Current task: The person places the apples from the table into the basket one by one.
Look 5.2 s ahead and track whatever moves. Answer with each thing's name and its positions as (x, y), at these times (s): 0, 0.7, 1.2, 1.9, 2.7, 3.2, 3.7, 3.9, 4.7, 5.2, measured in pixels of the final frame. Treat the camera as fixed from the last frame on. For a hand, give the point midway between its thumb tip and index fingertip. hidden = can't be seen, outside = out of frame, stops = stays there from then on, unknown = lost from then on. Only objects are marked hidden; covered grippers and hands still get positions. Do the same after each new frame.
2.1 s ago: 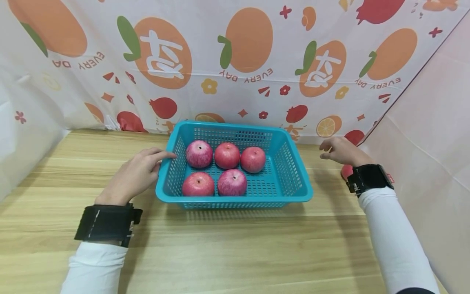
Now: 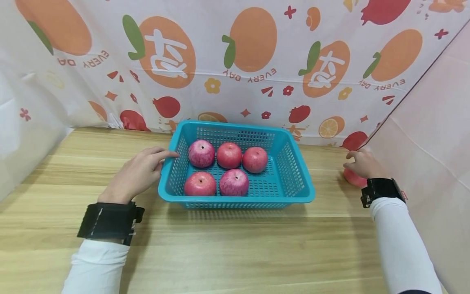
red apple: (355, 175) (355, 175) (355, 174) (354, 177) (352, 179) (349, 176) (347, 170) (345, 167) (338, 158) (334, 153)
right hand: (335, 162) (342, 161) (341, 168) (334, 174) (330, 176) (328, 172) (325, 166) (325, 164) (320, 156) (316, 151)

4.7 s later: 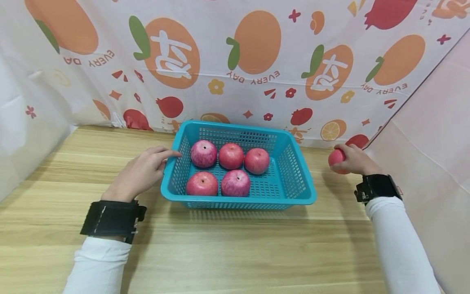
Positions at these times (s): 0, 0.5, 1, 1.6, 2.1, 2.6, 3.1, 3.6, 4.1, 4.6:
red apple: (340, 161) (336, 156) (330, 153) (328, 152) (322, 149) (319, 148) (315, 148) (310, 148) (307, 148) (301, 149)
right hand: (321, 158) (317, 153) (312, 150) (310, 150) (305, 147) (302, 147) (297, 148) (294, 148) (290, 147) (284, 148)

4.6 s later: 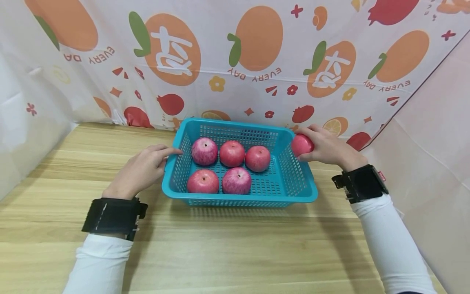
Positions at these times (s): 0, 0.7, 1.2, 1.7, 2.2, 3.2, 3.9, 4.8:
red apple: (303, 147) (295, 148) (286, 149) (278, 153) (271, 158) (268, 168) (270, 179) (271, 183)
right hand: (286, 146) (276, 149) (268, 152) (259, 155) (253, 160) (248, 171) (247, 178) (247, 182)

